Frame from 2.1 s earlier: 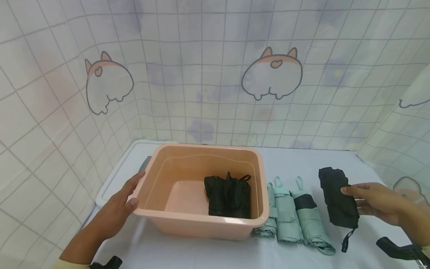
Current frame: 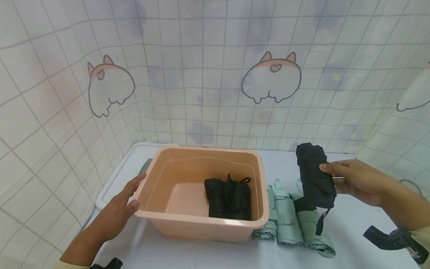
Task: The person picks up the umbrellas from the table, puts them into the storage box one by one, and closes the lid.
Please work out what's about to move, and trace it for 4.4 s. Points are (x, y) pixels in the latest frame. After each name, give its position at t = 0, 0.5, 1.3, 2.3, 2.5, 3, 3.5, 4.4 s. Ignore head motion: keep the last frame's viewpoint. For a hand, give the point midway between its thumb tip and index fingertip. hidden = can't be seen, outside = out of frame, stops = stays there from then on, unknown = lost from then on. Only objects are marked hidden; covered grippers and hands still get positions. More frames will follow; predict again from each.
black folded umbrella: (316, 175) (307, 172) (290, 169) (274, 168) (271, 169) (264, 168) (258, 168) (247, 168)
right hand: (315, 167) (306, 163) (288, 162) (272, 160) (269, 160) (264, 159) (258, 158) (249, 159)

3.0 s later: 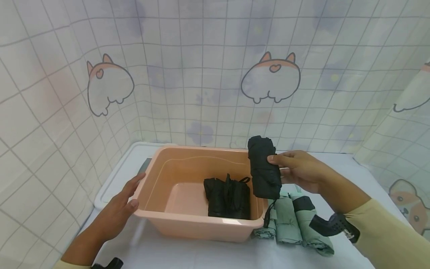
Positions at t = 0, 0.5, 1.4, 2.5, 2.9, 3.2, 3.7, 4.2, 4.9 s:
black folded umbrella: (264, 167) (257, 167) (247, 168) (212, 194) stops
right hand: (263, 159) (258, 158) (249, 158) (245, 161) (254, 158) (262, 161) (273, 170) (283, 179) (302, 191)

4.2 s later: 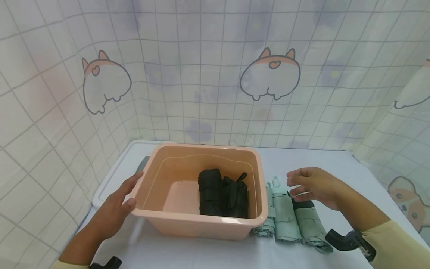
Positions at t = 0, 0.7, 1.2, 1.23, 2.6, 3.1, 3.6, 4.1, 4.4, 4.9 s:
mint folded umbrella with black band: (309, 220) (309, 220) (309, 220) (309, 220) (309, 220) (309, 220) (311, 216) (313, 207) (315, 198) (316, 192)
right hand: (282, 177) (302, 189) (311, 196) (311, 196) (306, 212) (304, 212) (307, 204) (312, 194) (315, 187) (317, 181)

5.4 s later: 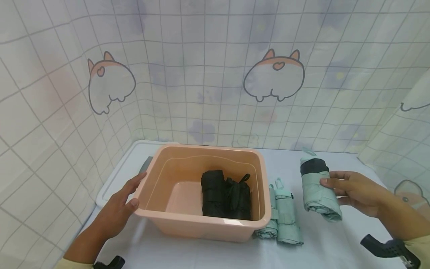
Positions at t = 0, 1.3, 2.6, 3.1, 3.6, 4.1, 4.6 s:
mint folded umbrella with black band: (318, 188) (301, 175) (279, 171) (272, 171) (261, 171) (254, 173) (246, 175)
right hand: (318, 177) (302, 164) (279, 160) (272, 160) (262, 160) (253, 162) (245, 165)

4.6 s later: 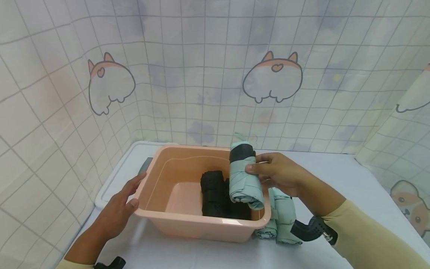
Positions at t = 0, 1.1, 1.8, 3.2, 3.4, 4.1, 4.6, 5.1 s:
mint folded umbrella with black band: (245, 175) (231, 180) (222, 182) (182, 200) stops
right hand: (245, 165) (232, 167) (226, 170) (268, 167) (274, 171) (288, 188) (294, 198) (295, 207)

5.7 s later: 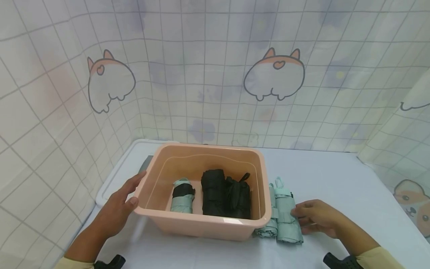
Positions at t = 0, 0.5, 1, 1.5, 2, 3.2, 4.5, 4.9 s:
plain mint folded umbrella: (287, 216) (286, 215) (286, 216) (290, 213) (295, 206) (304, 189) (301, 175) (299, 173)
right hand: (288, 207) (285, 208) (285, 207) (291, 203) (295, 198) (305, 181) (303, 168) (300, 166)

